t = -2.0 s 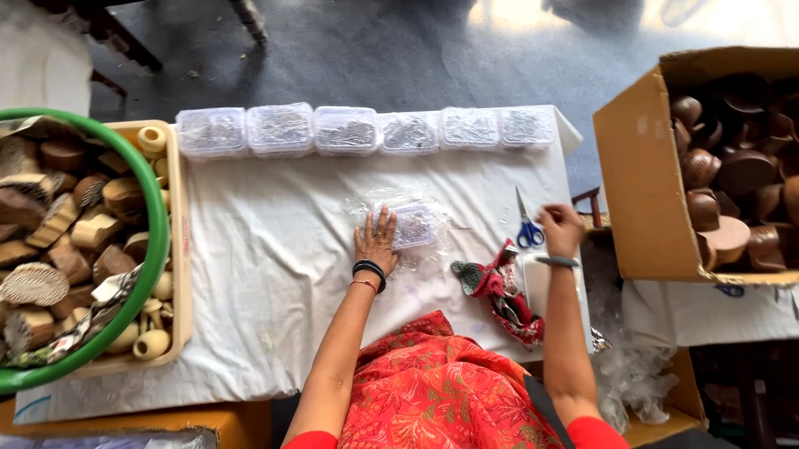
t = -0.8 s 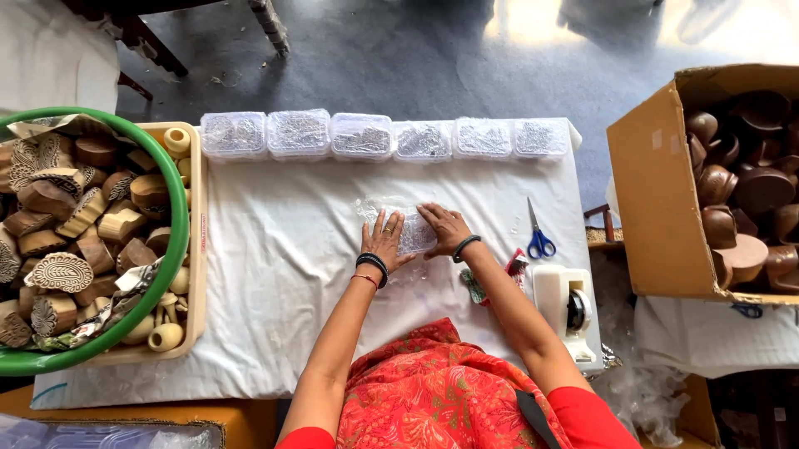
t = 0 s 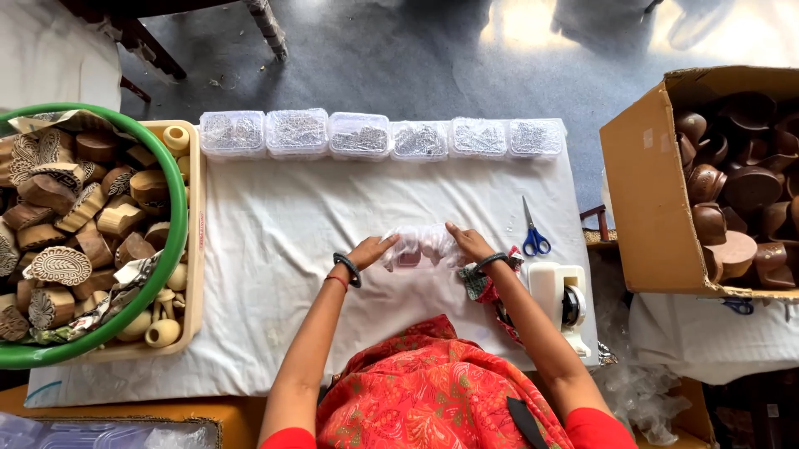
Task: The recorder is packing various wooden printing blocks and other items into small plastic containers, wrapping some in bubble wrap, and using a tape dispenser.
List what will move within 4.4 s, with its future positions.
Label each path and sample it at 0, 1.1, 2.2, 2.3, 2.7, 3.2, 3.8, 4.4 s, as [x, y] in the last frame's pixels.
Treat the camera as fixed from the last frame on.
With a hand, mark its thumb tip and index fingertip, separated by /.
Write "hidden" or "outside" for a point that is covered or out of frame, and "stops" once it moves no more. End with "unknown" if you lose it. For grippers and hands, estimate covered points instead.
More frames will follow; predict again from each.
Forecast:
small clear plastic container of printing blocks: [418, 248] [419, 247] [419, 246] [420, 244] [422, 237] [425, 235] [416, 234] [417, 232]
clear plastic wrap bag: [421, 246] [415, 241] [418, 235] [419, 234] [418, 230] [418, 229] [411, 232] [409, 231]
left hand: [400, 239]/[396, 248] [412, 301]/[409, 270] [407, 248]/[404, 245] [407, 247]/[404, 245] [409, 247]/[405, 248] [410, 245]/[406, 247] [388, 249]/[383, 251] [439, 265]/[436, 247]
right hand: [447, 226]/[452, 247] [441, 273]/[440, 265] [430, 251]/[434, 246] [426, 259]/[430, 250] [437, 241]/[442, 239] [438, 249]/[440, 232] [438, 228]/[443, 227] [435, 229]/[444, 224]

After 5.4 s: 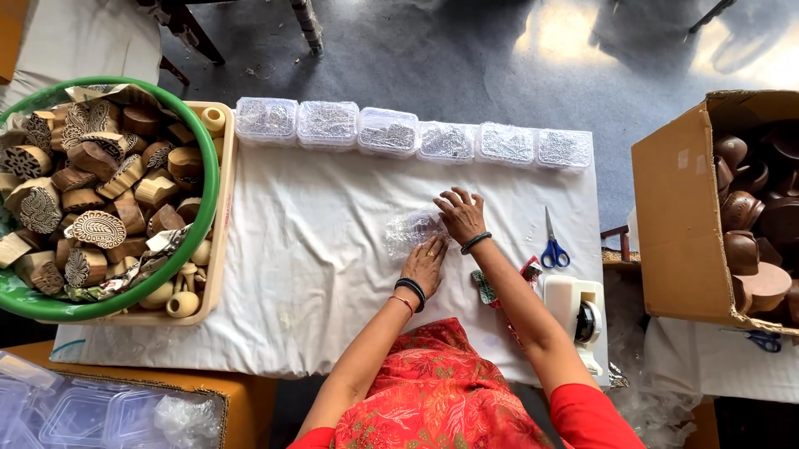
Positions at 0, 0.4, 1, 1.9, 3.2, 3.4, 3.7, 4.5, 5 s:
small clear plastic container of printing blocks: [421, 232] [425, 235] [428, 234] [444, 238] [450, 233] [442, 235] [434, 237] [432, 267] [434, 272]
clear plastic wrap bag: [412, 232] [415, 235] [419, 231] [439, 236] [447, 230] [434, 239] [423, 246] [386, 320] [416, 329]
left hand: [443, 275]/[447, 239] [432, 271]/[446, 246] [431, 256]/[443, 238] [433, 246]/[448, 232] [426, 269]/[435, 250] [418, 281]/[419, 260] [414, 286]/[414, 259] [351, 322]/[350, 322] [397, 304]/[394, 280]
right hand: [443, 213]/[436, 200] [445, 224]/[446, 221] [454, 235]/[450, 230] [483, 233]/[485, 231] [460, 248]/[471, 230] [451, 254]/[464, 227] [443, 259]/[458, 217] [466, 270]/[472, 271] [438, 298]/[446, 265]

